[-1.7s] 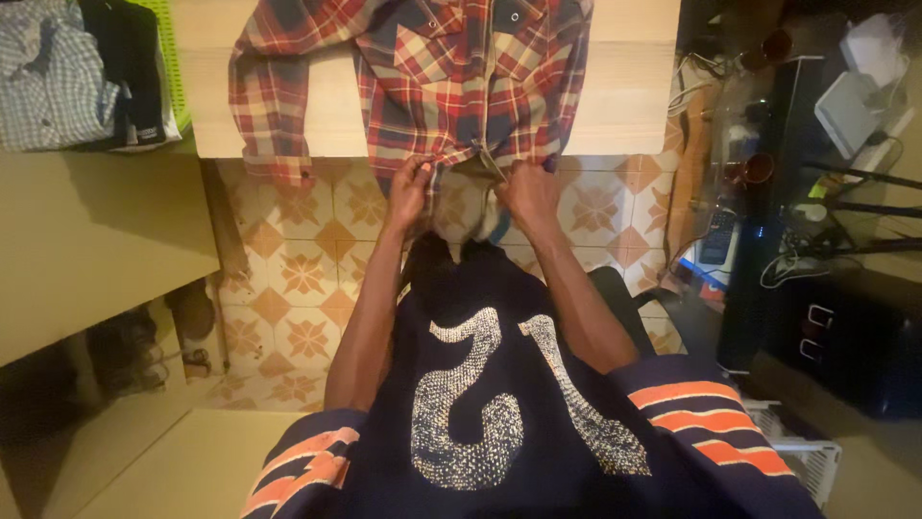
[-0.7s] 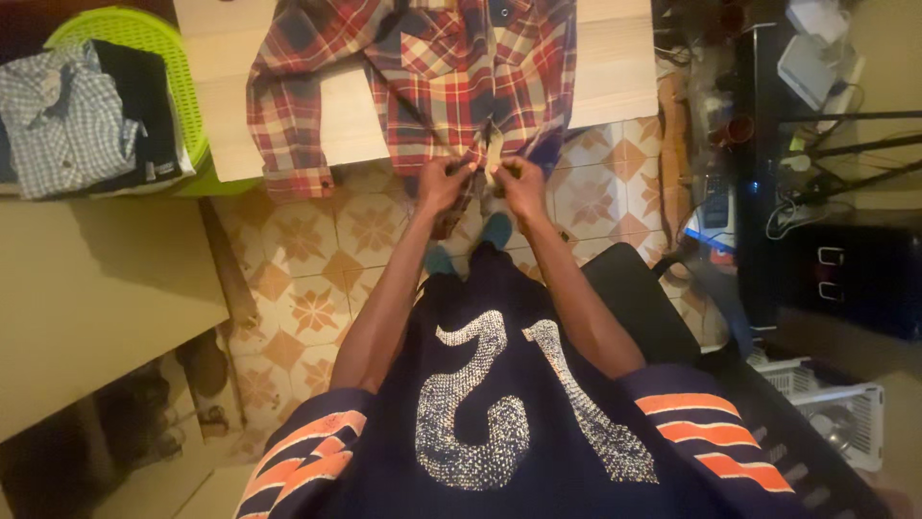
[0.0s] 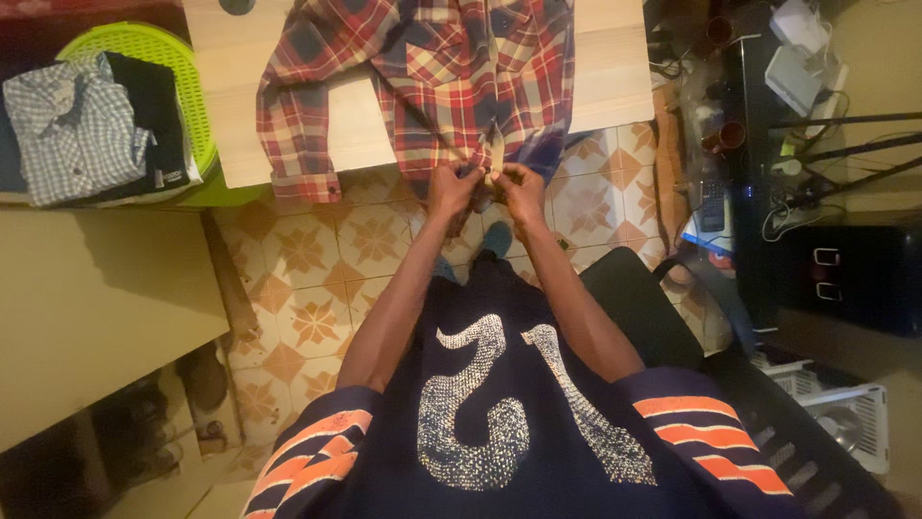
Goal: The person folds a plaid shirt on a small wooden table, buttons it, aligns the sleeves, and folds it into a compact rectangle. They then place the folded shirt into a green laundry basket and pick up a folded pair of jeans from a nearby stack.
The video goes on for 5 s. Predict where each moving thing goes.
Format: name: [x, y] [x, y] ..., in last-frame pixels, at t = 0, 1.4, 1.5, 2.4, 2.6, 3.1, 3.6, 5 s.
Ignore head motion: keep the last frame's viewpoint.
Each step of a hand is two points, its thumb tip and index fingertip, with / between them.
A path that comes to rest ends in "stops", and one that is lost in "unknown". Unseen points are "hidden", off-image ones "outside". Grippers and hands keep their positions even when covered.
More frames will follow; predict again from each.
red and navy plaid shirt: [468, 79] [465, 84] [466, 84] [469, 86] [470, 86] [471, 86] [475, 84] [478, 47]
left hand: [484, 168]/[476, 168] [489, 173]/[479, 171] [490, 174]/[479, 173] [490, 179]/[485, 178] [489, 181]/[484, 181] [487, 175]/[481, 180] [492, 166]/[484, 170] [441, 100]/[436, 94]
right hand: [494, 175]/[493, 172] [499, 180]/[495, 178] [499, 180]/[495, 179] [507, 183]/[501, 178] [507, 185]/[498, 178] [498, 177]/[494, 178] [496, 176]/[499, 170] [572, 83]/[570, 81]

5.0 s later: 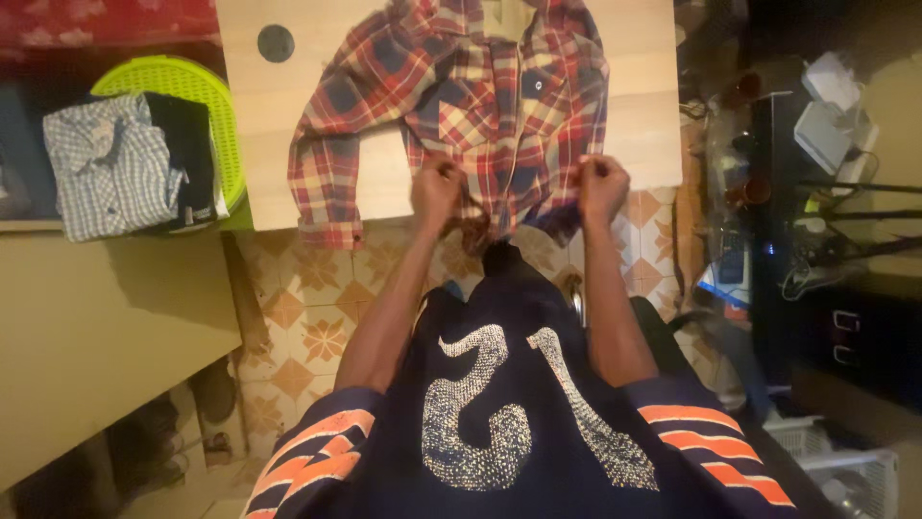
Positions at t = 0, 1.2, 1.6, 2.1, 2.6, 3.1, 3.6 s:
red and navy plaid shirt: [497, 127] [448, 124] [458, 111] [471, 114] [426, 62] [594, 171] [520, 80]
left hand: [458, 174]/[453, 167] [248, 90]/[259, 98] [355, 119]/[357, 110] [396, 217]/[414, 183] [303, 70]/[281, 6] [488, 106]/[507, 74] [251, 67]/[241, 45]
right hand: [586, 165]/[584, 162] [633, 12]/outside [416, 43]/[414, 64] [459, 24]/[455, 18] [424, 3]/outside [762, 188]/[679, 203] outside

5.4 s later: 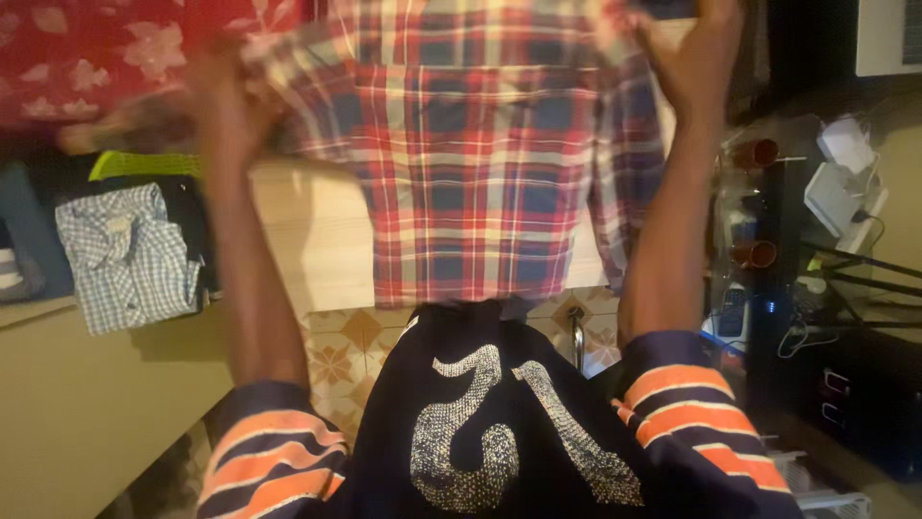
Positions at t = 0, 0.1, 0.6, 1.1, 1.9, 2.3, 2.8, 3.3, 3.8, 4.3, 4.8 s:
red and navy plaid shirt: [468, 159] [468, 155] [463, 151] [460, 168] [451, 178] [465, 185] [480, 210] [484, 198] [482, 169] [458, 161] [458, 161]
left hand: [257, 87]/[248, 46] [310, 121]/[295, 92] [381, 232]/[373, 229] [382, 251]/[368, 255] [363, 267]/[369, 273] [375, 282]/[374, 291] [401, 332]/[400, 326] [395, 343]/[394, 335] [386, 274]/[383, 270] [412, 160]/[393, 116] [420, 126]/[375, 77]

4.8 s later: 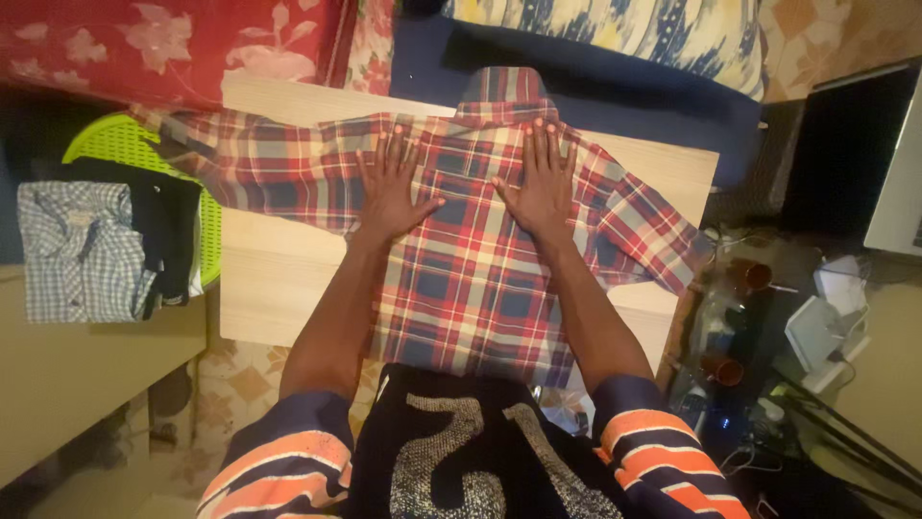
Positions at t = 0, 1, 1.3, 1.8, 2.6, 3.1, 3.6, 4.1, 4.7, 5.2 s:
red and navy plaid shirt: [473, 238] [507, 238] [492, 249] [509, 236] [480, 262] [543, 269] [539, 241] [546, 243] [556, 222] [560, 217]
left hand: [446, 204]/[416, 144] [253, 165]/[272, 161] [225, 119]/[231, 102] [436, 337]/[453, 311] [370, 316]/[358, 310] [471, 412]/[461, 404] [526, 410]/[512, 375] [467, 363]/[448, 365] [472, 372]/[463, 368] [478, 372]/[467, 365]
right hand: [491, 180]/[531, 132] [384, 250]/[403, 222] [388, 254]/[403, 226] [581, 301]/[560, 253] [617, 188]/[609, 159] [884, 201]/[870, 159] [784, 218]/[763, 203] [604, 167]/[605, 167] [536, 68]/[544, 82] unknown

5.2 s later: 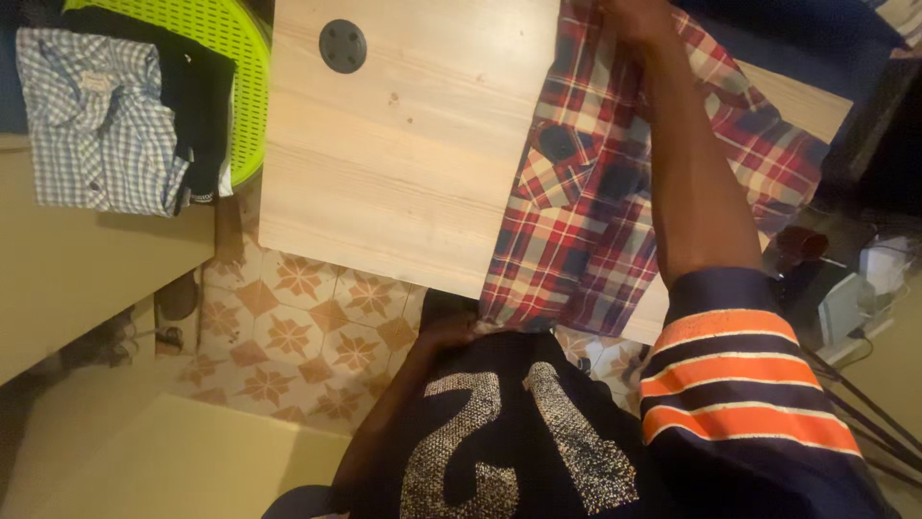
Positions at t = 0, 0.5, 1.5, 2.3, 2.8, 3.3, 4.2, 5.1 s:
red and navy plaid shirt: [605, 180] [582, 189] [565, 196] [566, 195] [585, 205] [595, 153] [602, 178] [586, 168]
left hand: [490, 333]/[479, 324] [494, 315]/[483, 317] [472, 347]/[471, 319] [441, 335]/[434, 326] [536, 293]/[535, 276] [562, 234]/[585, 182] [534, 124]/[553, 142] [563, 64]/[558, 60]

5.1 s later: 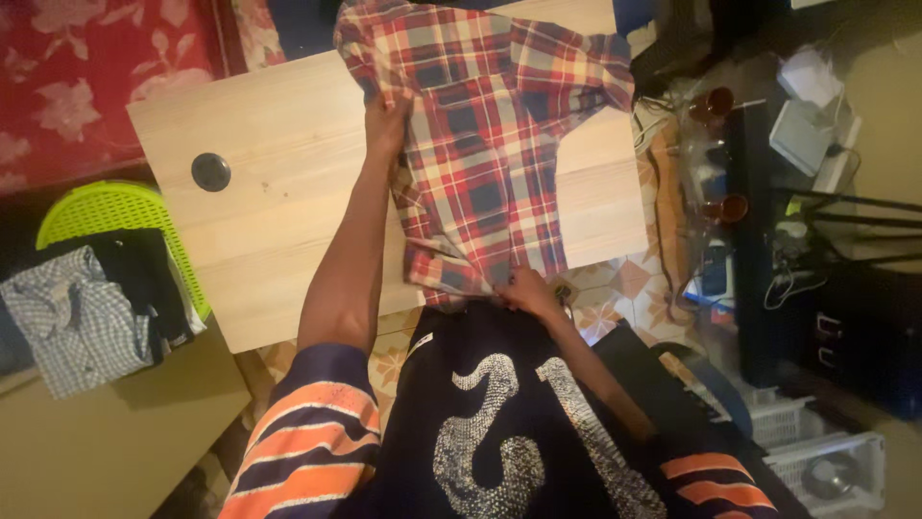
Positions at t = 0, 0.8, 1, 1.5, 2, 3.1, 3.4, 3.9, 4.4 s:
red and navy plaid shirt: [475, 151] [493, 143] [496, 145] [499, 173] [511, 184] [507, 153] [503, 140] [500, 143] [417, 174]
left hand: [404, 94]/[401, 93] [434, 139]/[418, 130] [460, 224]/[451, 229] [479, 340]/[479, 336] [476, 270]/[456, 259] [426, 163]/[425, 169] [410, 76]/[384, 79] [403, 69]/[402, 63] [306, 155]/[297, 144]
right hand: [494, 283]/[503, 287] [515, 263]/[511, 256] [520, 259]/[507, 253] [511, 277]/[499, 273] [521, 305]/[519, 304] [544, 301]/[544, 296] [582, 268]/[604, 258] [539, 275]/[566, 270] [538, 252]/[548, 246]

